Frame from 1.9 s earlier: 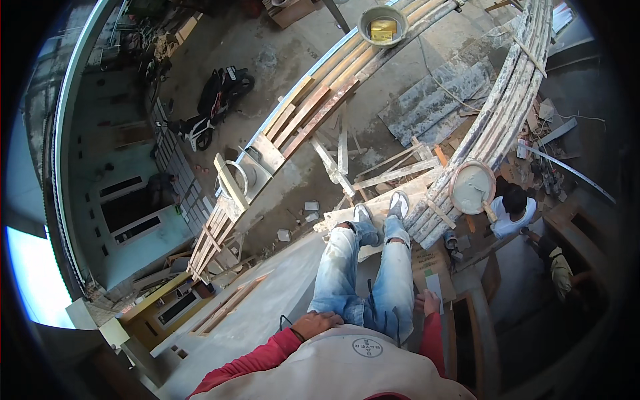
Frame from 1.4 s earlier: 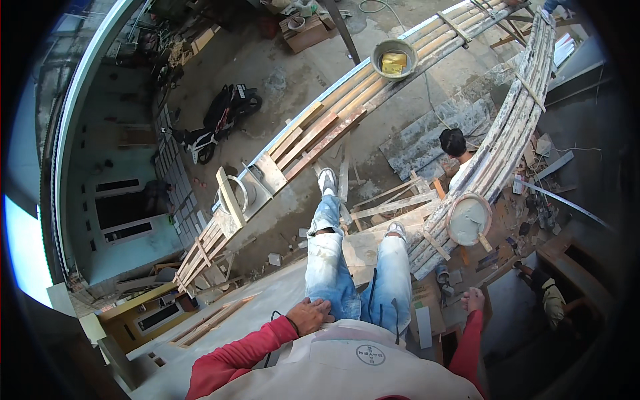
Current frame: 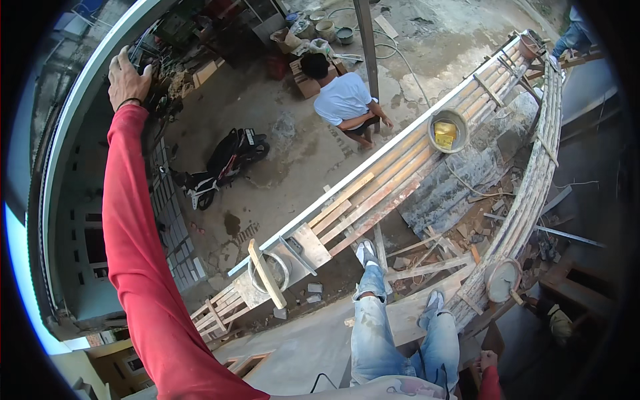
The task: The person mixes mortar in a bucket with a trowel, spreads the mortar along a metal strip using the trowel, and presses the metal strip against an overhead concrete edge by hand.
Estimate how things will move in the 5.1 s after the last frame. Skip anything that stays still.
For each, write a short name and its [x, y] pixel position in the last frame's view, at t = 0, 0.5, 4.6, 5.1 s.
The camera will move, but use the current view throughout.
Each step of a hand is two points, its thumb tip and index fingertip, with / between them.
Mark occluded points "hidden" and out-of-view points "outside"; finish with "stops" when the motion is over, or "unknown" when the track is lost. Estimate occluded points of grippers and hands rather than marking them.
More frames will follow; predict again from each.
long silver metal strip: hidden hidden [476, 313] [459, 342]
left hand: [146, 61]/[126, 46] [106, 67]/[105, 49] [464, 317]/[461, 299] [423, 352]/[423, 329]
right hand: [483, 351]/[481, 355] [475, 349]/[473, 347] [418, 363]/[444, 327] [497, 340]/[514, 311]

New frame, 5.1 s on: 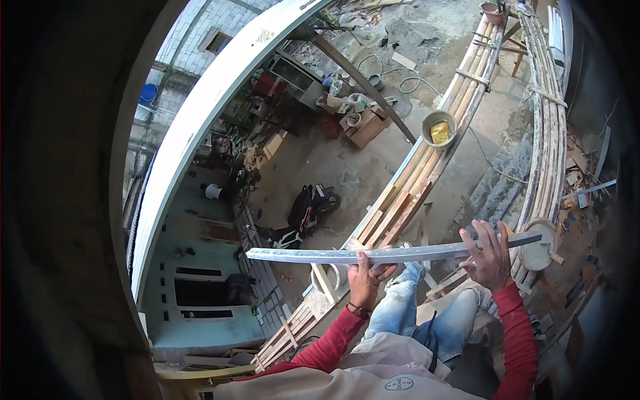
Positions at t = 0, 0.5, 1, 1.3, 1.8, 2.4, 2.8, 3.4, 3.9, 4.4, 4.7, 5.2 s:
long silver metal strip: [400, 254] [302, 239] [191, 255] [157, 265] [136, 248] [162, 262] [249, 279] [320, 267] [330, 271] [281, 268] [292, 246] [380, 291]
left hand: [357, 251]/[372, 246] [253, 269]/[267, 246] [171, 311]/[176, 288] [153, 322]/[155, 304] [144, 319]/[152, 319] [159, 330]/[157, 311] [205, 329]/[205, 317] [253, 318]/[255, 315] [245, 315]/[250, 300] [223, 252]/[241, 242] [279, 220]/[283, 226] [388, 296]/[376, 288]
right hand: [460, 264]/[468, 229] [453, 170]/[424, 141] [273, 138]/[260, 135] [220, 134]/[204, 144] [211, 75]/[203, 62] [230, 86]/[218, 92] [380, 128]/[363, 132] [421, 163]/[397, 175] [449, 192]/[420, 199] [476, 266]/[477, 272] [470, 295]/[470, 298] [474, 304]/[479, 305]

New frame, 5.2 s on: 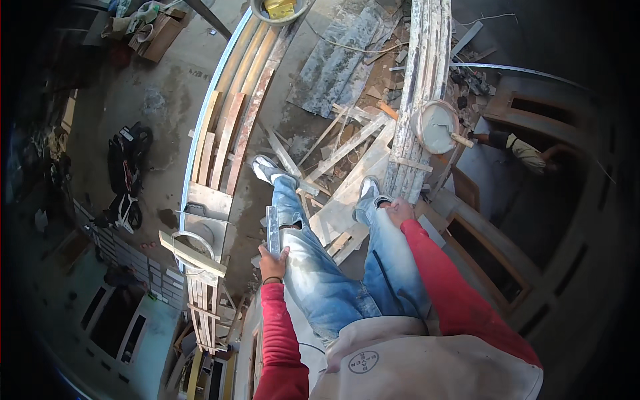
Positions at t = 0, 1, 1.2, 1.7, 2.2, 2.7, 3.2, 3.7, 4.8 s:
long silver metal strip: [273, 245] [336, 158] [331, 129] [348, 130] [364, 128] [367, 156] [363, 159] [357, 162] [356, 168]
wooden-handled trowel: [450, 134] [450, 134] [450, 134] [441, 158] [443, 186] [432, 176] [423, 165] [392, 163] [400, 164]
left hand: [287, 247]/[265, 243] [342, 160]/[331, 163] [349, 126]/[335, 127] [371, 129]/[364, 124] [378, 132]/[371, 129] [384, 157]/[375, 157] [383, 158]/[373, 159] [379, 159]/[367, 162] [382, 161]/[371, 165]
right hand: [388, 208]/[394, 206] [403, 160]/[404, 159] [456, 140]/[461, 134] [436, 174]/[443, 171] [436, 205]/[442, 200] [442, 191]/[433, 200] [414, 182]/[421, 182] [388, 183]/[396, 179] [394, 184]/[402, 180]

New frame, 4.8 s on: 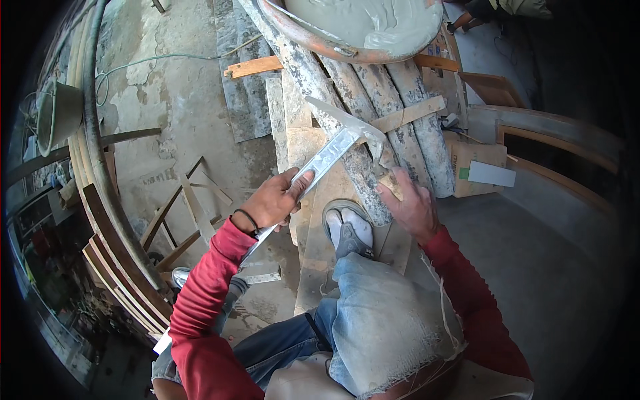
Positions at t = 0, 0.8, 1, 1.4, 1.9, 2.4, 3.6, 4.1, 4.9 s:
long silver metal strip: [264, 230] [257, 229] [254, 231] [255, 234] [186, 233] [60, 216] [146, 212] [209, 159] [260, 144]
wooden-handled trowel: [368, 138] [360, 140] [358, 145] [372, 123] [293, 117] hidden outside [451, 20] hidden
left hand: [312, 172]/[305, 192] [307, 176]/[303, 189] [310, 173]/[305, 188] [297, 178]/[296, 192] [216, 169]/[222, 182] [48, 150]/[69, 155] unknown
right hand: [381, 192]/[395, 169] [381, 189]/[392, 169] [380, 187]/[393, 167] [376, 180]/[390, 161] [331, 163]/[341, 140] [412, 66]/[429, 39] [437, 11]/outside [498, 31]/[499, 46] [262, 86]/[263, 24]

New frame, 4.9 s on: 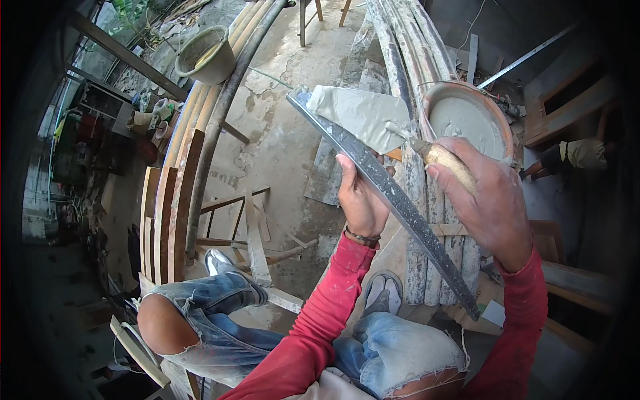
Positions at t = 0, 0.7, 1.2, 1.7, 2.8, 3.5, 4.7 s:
long silver metal strip: [395, 195] [369, 187] [369, 197] [363, 212] [359, 209] [289, 112] hidden
wooden-handled trowel: [380, 125] [427, 180] [454, 230] [498, 262] [493, 265] [508, 158] hidden
left hand: [336, 156]/[361, 150] [293, 145]/[313, 122] [269, 141]/[285, 126] [224, 141]/[236, 136] [180, 164]/[193, 150] [108, 176]/[110, 165] unknown
right hand: [443, 170]/[447, 148] [473, 239]/[480, 210] [485, 279]/[496, 256] [506, 301]/[517, 285] [492, 297]/[501, 289] [525, 194]/[522, 178] unknown

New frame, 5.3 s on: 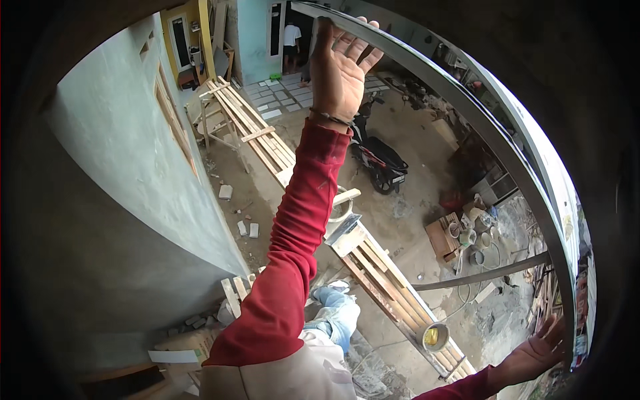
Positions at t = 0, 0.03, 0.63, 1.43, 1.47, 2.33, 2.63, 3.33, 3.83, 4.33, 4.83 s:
long silver metal strip: [500, 140] [495, 131] [471, 71] [447, 49] [448, 48] [462, 59] [449, 61] [451, 87] [508, 166] [517, 259] [523, 279]
left hand: [322, 22]/[351, 18] [321, 21]/[350, 16] [300, 2]/outside [293, 5]/outside [295, 7]/outside [301, 2]/outside [302, 7]/[334, 0] [298, 12]/[329, 7] [289, 13]/[306, 8] [287, 18]/[297, 14] [291, 13]/[308, 6]
right hand: [562, 352]/[571, 325] [563, 349]/[572, 321] [587, 325]/[599, 288] [589, 319]/[600, 287] [589, 321]/[600, 288] [586, 334]/[599, 302] [582, 335]/[595, 301] unknown

